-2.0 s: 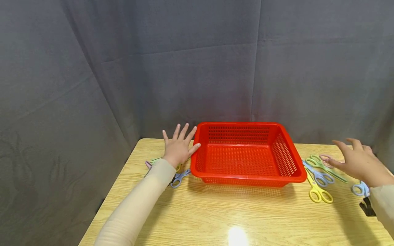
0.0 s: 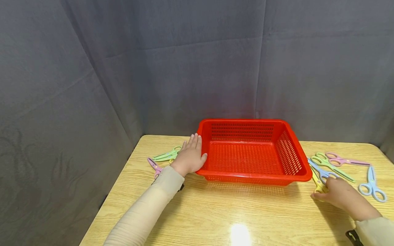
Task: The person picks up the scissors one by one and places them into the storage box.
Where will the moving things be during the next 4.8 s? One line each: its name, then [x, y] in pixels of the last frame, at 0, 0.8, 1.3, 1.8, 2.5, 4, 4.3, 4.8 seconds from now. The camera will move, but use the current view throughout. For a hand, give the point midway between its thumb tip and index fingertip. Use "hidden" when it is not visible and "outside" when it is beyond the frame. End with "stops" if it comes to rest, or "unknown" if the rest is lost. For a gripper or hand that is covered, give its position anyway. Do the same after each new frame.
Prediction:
yellow scissors: [319, 185] [319, 185] [320, 184] [323, 177] [325, 167] [299, 142] [287, 139] [276, 136]
right hand: [313, 188] [312, 189] [314, 188] [317, 182] [318, 174] [294, 148] [284, 146] [273, 144]

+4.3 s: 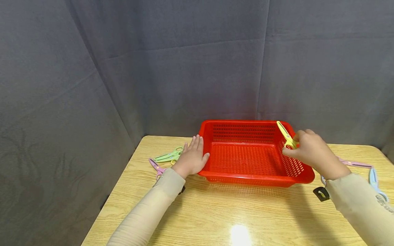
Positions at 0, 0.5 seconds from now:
yellow scissors: [289, 140] [278, 137]
right hand: [286, 148] [275, 145]

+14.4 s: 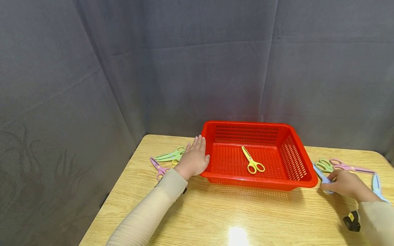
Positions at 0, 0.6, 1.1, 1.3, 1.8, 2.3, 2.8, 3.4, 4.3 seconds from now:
light blue scissors: [324, 179] [325, 174] [327, 169] [326, 165] [328, 155] [322, 142] [311, 136] [297, 130] [277, 128]
right hand: [319, 180] [319, 176] [322, 171] [321, 168] [322, 159] [316, 147] [304, 141] [291, 135] [274, 134]

